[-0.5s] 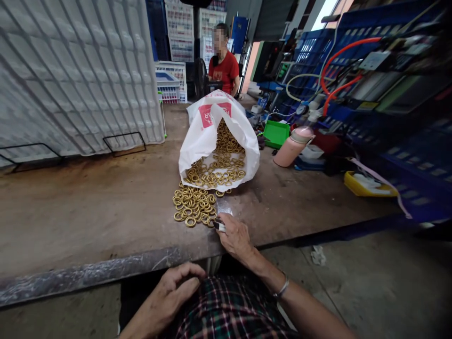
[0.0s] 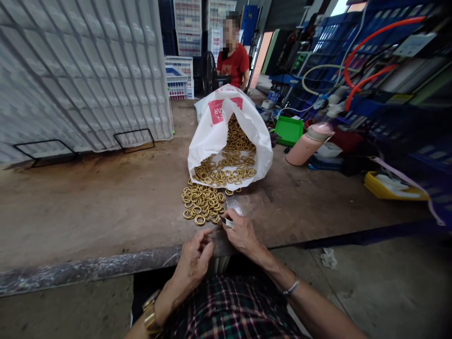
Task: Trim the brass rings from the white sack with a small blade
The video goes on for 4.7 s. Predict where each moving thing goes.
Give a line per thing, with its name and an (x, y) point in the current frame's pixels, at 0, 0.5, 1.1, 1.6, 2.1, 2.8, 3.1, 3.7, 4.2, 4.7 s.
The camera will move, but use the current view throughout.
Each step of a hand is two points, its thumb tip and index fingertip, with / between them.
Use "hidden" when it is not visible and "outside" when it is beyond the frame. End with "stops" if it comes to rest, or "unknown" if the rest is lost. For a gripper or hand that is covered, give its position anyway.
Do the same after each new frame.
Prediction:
small blade with white handle: (227, 222) (220, 221) (216, 222) (212, 226) (212, 226) (206, 238) (205, 237) (203, 226) (207, 222) (210, 225)
brass ring: hidden (207, 232) (202, 231) (200, 234) (200, 234) (199, 233) (199, 233) (184, 243) (181, 246) hidden
left hand: (211, 243)/(214, 233) (204, 235)/(210, 230) (203, 231)/(204, 235) (203, 233)/(204, 238) (201, 235)/(202, 240) (199, 234)/(199, 239) (200, 234)/(199, 240) (187, 239)/(188, 246) (184, 231)/(184, 236) (196, 224)/(197, 227)
right hand: (224, 223)/(221, 222) (208, 226)/(207, 226) (205, 222)/(210, 234) (201, 228)/(204, 234) (201, 227)/(203, 236) (210, 239)/(204, 239) (210, 241)/(203, 237) (208, 229)/(201, 217) (212, 226)/(203, 219) (200, 222)/(204, 234)

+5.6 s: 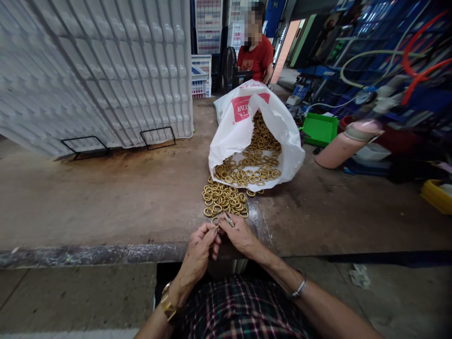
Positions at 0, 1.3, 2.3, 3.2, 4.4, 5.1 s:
small blade with white handle: (230, 220) (217, 223) (223, 224) (217, 233) (225, 219) (226, 220)
brass ring: (217, 228) (200, 233) hidden hidden hidden hidden
left hand: (218, 227)/(217, 234) (201, 230)/(201, 227) (211, 229)/(212, 236) (211, 229)/(210, 239) (204, 227)/(202, 227) (210, 230)/(215, 227)
right hand: (219, 219)/(220, 230) (220, 225)/(217, 217) (214, 224)/(216, 229) (222, 236)/(215, 231) (223, 219)/(218, 219) (213, 230)/(213, 229)

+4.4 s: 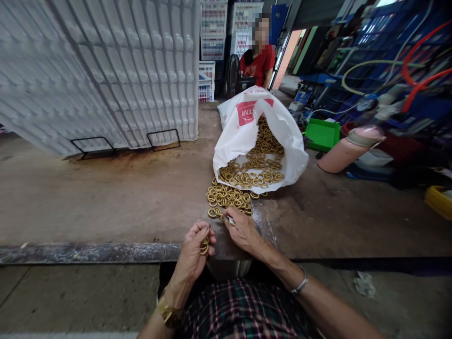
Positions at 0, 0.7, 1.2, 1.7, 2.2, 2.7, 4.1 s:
small blade with white handle: (230, 219) (231, 220) (226, 223) (227, 222) (223, 234) (221, 228) (231, 215)
left hand: (210, 226)/(208, 227) (216, 230)/(220, 227) (216, 232)/(219, 236) (215, 230)/(216, 241) (213, 229)/(214, 237) (219, 238)/(218, 250) (215, 227)/(214, 220)
right hand: (227, 220)/(222, 220) (218, 230)/(218, 229) (216, 225)/(221, 233) (219, 225)/(219, 234) (224, 234)/(217, 234) (228, 236)/(220, 231) (221, 221)/(220, 219)

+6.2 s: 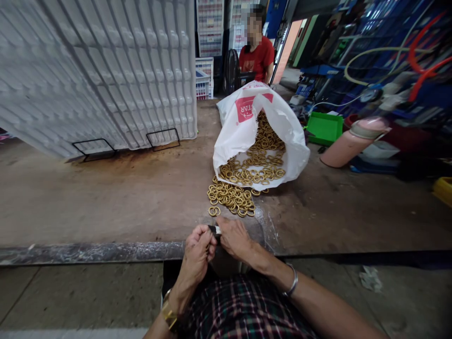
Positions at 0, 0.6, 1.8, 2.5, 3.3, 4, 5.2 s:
small blade with white handle: (215, 230) (220, 223) (218, 234) (216, 213) (214, 211) (221, 215) (223, 220)
handful of brass rings: hidden (207, 255) (206, 254) (203, 253) (200, 250) (200, 232) hidden
left hand: (213, 230)/(210, 237) (213, 232)/(212, 239) (211, 232)/(210, 240) (205, 231)/(208, 240) (205, 231)/(206, 234) (211, 226)/(216, 219) (213, 223)/(214, 232)
right hand: (224, 230)/(218, 225) (210, 225)/(216, 234) (221, 235)/(216, 236) (219, 216)/(216, 206) (220, 215)/(216, 210) (213, 225)/(218, 227) (212, 218)/(214, 226)

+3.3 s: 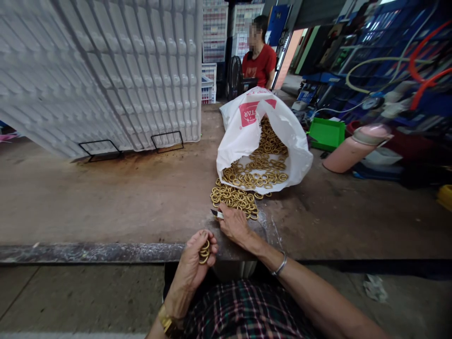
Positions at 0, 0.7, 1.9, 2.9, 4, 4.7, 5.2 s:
small blade with white handle: (218, 214) (225, 217) (227, 222) (223, 220) (224, 223) (226, 222) (228, 221)
brass ring: hidden hidden hidden (221, 213) (219, 224) (216, 228) (216, 229)
handful of brass rings: (204, 251) (204, 234) hidden hidden (204, 245) (203, 238) (204, 244)
left hand: (209, 233)/(210, 236) (215, 228)/(220, 221) (217, 226)/(218, 235) (220, 234)/(219, 244) (211, 224)/(208, 229) (215, 229)/(217, 235) (216, 227)/(217, 234)
right hand: (223, 218)/(219, 213) (218, 227)/(222, 230) (217, 220)/(218, 229) (231, 228)/(224, 224) (225, 225)/(221, 222) (217, 224)/(221, 232) (218, 222)/(220, 232)

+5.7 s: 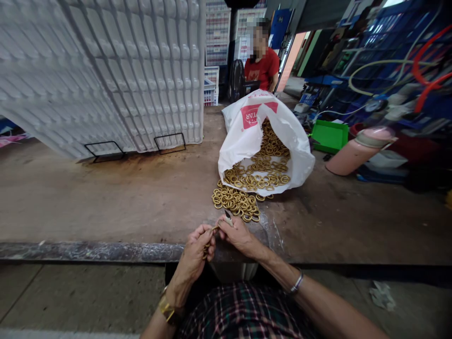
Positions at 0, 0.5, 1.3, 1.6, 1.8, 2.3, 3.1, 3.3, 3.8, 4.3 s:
small blade with white handle: (229, 218) (219, 233) (212, 207) (215, 209) (218, 212) (225, 219) (223, 221) (225, 220) (221, 231) (217, 237)
brass ring: hidden hidden hidden hidden hidden (213, 220) (213, 228) (213, 228) (216, 230) (212, 241)
handful of brass rings: (206, 250) (203, 251) (200, 251) (199, 250) (199, 249) (197, 233) (209, 245) (209, 246) (211, 250) (211, 258)
left hand: (213, 230)/(213, 235) (212, 228)/(212, 236) (203, 231)/(204, 236) (204, 233)/(205, 232) (203, 232)/(202, 236) (210, 225)/(207, 220) (213, 226)/(213, 233) (213, 227)/(213, 235) (214, 229)/(214, 236) (214, 238)/(213, 248)
right hand: (219, 222)/(220, 234) (224, 236)/(217, 233) (221, 210)/(217, 204) (222, 212)/(219, 206) (225, 215)/(220, 210) (218, 219)/(217, 224) (215, 221)/(216, 227) (216, 220)/(217, 228) (223, 234)/(217, 230) (226, 236)/(218, 227)

